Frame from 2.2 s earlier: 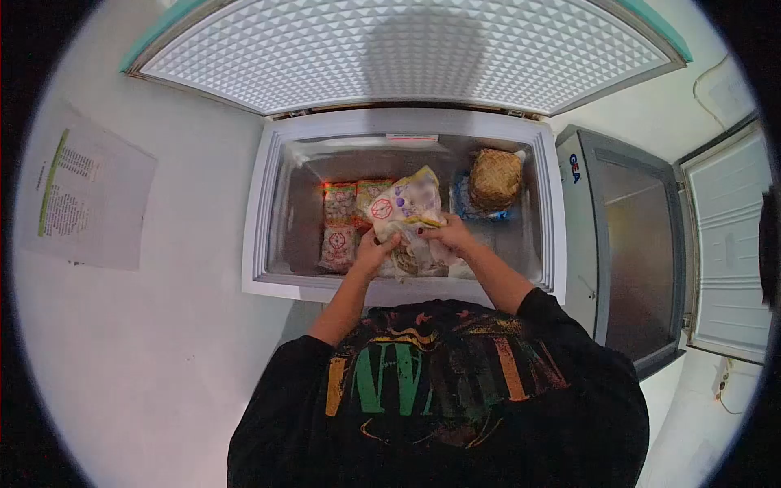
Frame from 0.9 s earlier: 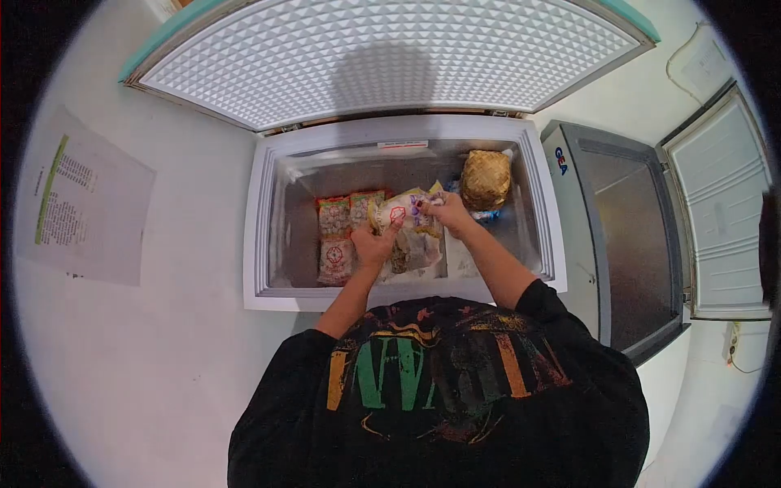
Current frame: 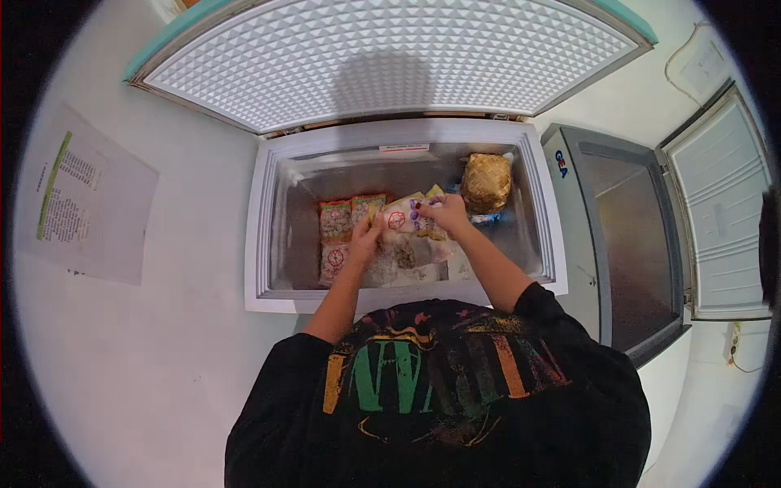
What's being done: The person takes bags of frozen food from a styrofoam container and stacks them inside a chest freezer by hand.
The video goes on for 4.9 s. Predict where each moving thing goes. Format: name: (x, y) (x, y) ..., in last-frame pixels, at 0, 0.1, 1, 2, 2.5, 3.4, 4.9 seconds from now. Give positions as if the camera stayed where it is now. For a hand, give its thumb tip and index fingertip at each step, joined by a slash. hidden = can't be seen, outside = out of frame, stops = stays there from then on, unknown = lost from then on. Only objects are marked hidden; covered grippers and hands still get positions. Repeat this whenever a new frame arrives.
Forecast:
yellow-edged frozen food bags: (409, 228) (409, 227) (403, 228) (405, 215) (426, 198) (392, 223) (372, 273)
left hand: (384, 216)/(387, 216) (379, 213)/(385, 218) (386, 215)/(377, 212) (387, 209)/(382, 216) (383, 205)/(379, 209) (385, 221)/(380, 209) (372, 262)/(363, 266)
right hand: (419, 210)/(426, 205) (420, 209)/(427, 204) (420, 212)/(423, 206) (411, 218)/(416, 211) (434, 198)/(437, 196) (415, 247)/(418, 197) (412, 288)/(414, 289)

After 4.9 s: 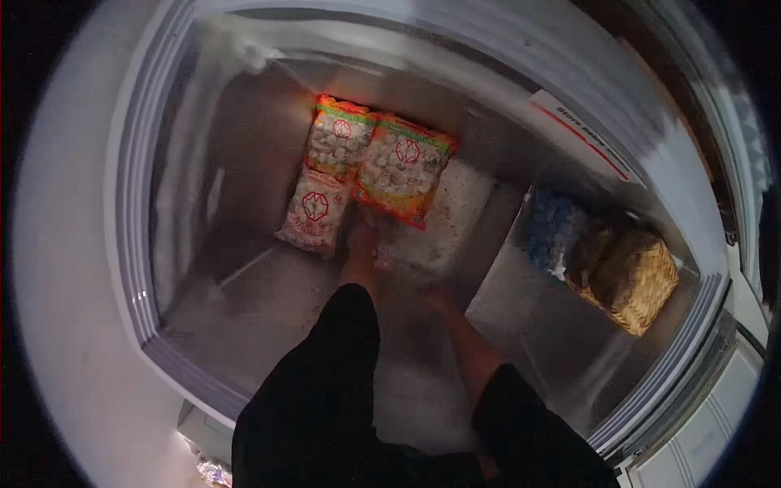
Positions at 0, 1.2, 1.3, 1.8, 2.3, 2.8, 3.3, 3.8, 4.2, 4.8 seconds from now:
yellow-edged frozen food bags: (370, 238) (370, 244) (370, 243) (315, 236) stops
white and purple meatball bag: hidden hidden hidden hidden (225, 474) (225, 474) (225, 474) (223, 474) (223, 482) outside
left hand: (377, 222)/(361, 218) (388, 260)/(382, 253) (388, 261)/(382, 254) (424, 257)/(423, 246) (426, 486)/(440, 470) outside outside (228, 481)/(220, 481) outside/(213, 481) outside
right hand: (417, 289)/(420, 286) (397, 269)/(396, 270) (405, 265)/(405, 266) (437, 281)/(438, 271) (497, 373)/(488, 368) (371, 485)/(368, 472) outside outside outside outside

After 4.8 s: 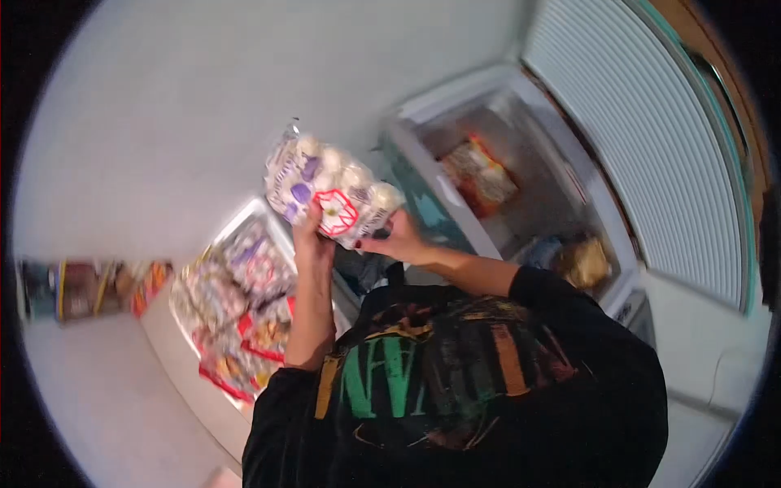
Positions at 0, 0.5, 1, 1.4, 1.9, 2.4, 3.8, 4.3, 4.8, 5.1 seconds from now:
white and purple meatball bag: (330, 192) (358, 191) (409, 191) (460, 195) (465, 196) (459, 179) (447, 205) (459, 200) stops
left hand: (314, 203)/(318, 191) (324, 183)/(330, 168) (395, 191)/(403, 168) (443, 193)/(445, 171) (460, 200)/(466, 184) (460, 156)/(454, 156) (445, 205)/(443, 205) (442, 212)/(442, 212) (452, 213)/(452, 216) (454, 206)/(452, 204)
right hand: (361, 246)/(366, 199) (346, 231)/(361, 217) (410, 225)/(429, 216) (469, 222)/(482, 215) (465, 217)/(481, 196) (454, 195)/(466, 190) (447, 229)/(450, 231) (449, 227)/(447, 227) (452, 234)/(450, 232) (456, 226)/(458, 223)

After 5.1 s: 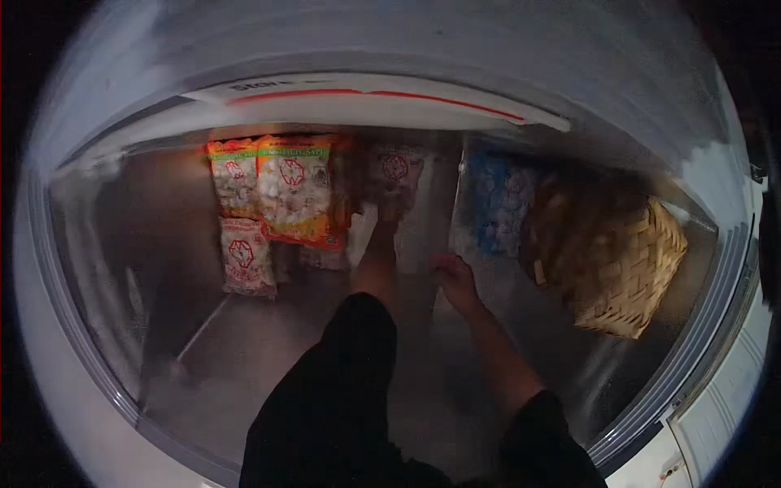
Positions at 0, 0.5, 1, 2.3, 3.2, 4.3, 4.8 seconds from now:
left hand: (401, 191)/(396, 185) (411, 215)/(419, 201) (392, 270)/(391, 258) outside outside unknown
right hand: (440, 269)/(438, 260) (437, 282)/(433, 270) (433, 282)/(431, 279) outside outside outside unknown

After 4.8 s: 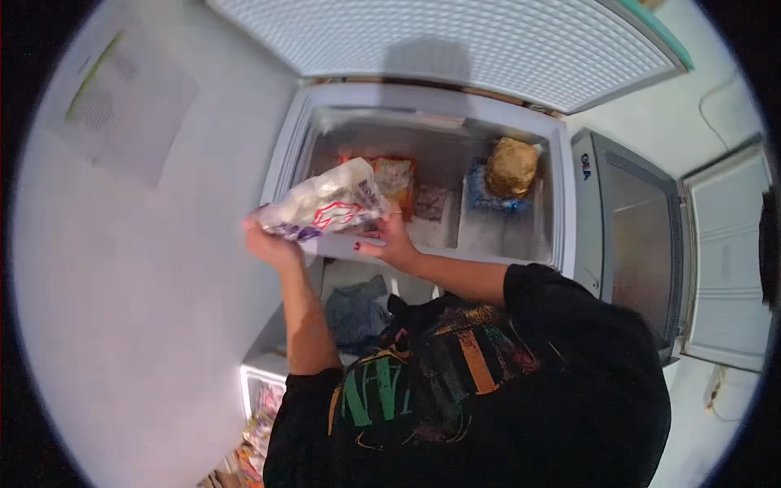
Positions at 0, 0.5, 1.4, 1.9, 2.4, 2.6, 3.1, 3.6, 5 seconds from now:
white and purple meatball bag: (327, 205) (458, 183) (442, 203) (454, 209) (448, 208) (450, 210) (442, 203) (434, 192) (438, 218)
left hand: (246, 224)/(261, 206) (411, 186)/(431, 176) (433, 227)/(430, 219) (438, 219)/(437, 217) (432, 199)/(432, 202) (437, 204)/(434, 207) (432, 185)/(429, 190) (427, 204)/(429, 209) (437, 223)/(444, 225)
right hand: (358, 247)/(379, 198) (469, 203)/(475, 191) (455, 210)/(459, 201) (466, 220)/(469, 212) (465, 217)/(464, 210) (468, 221)/(468, 215) (459, 209)/(463, 204) (448, 209)/(453, 212) (466, 227)/(462, 226)

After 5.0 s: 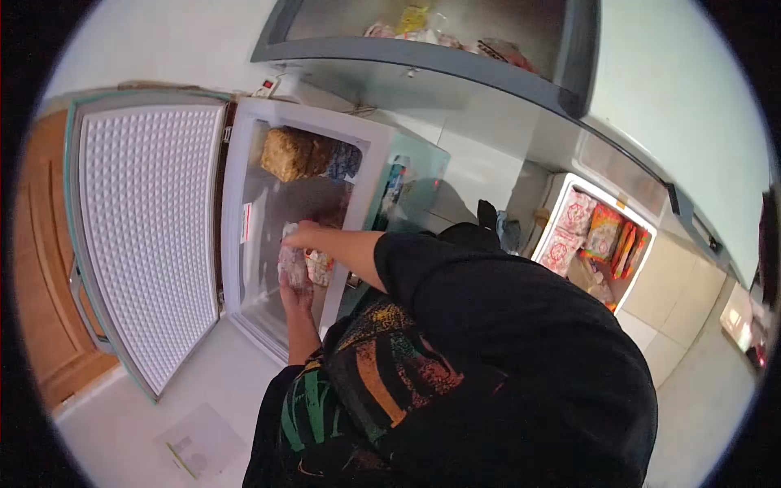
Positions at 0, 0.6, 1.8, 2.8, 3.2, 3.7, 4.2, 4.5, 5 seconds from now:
white and purple meatball bag: (294, 256) (329, 251) (354, 200) (354, 204) (354, 204) (354, 204) (354, 204) (354, 204) hidden
left hand: (282, 271)/(291, 260) (301, 256)/(312, 256) (353, 217)/(354, 217) (369, 218)/(366, 214) (387, 228)/(384, 223) (356, 244)/(356, 241) (265, 274)/(256, 263) (300, 300)/(294, 294) (402, 444)/(398, 444)
right hand: (283, 251)/(293, 244) (328, 233)/(337, 226) (349, 201)/(358, 193) (379, 214)/(379, 208) (369, 216)/(374, 208) (344, 232)/(349, 227) (268, 214)/(273, 230) (317, 250)/(315, 230) (348, 273)/(327, 266)

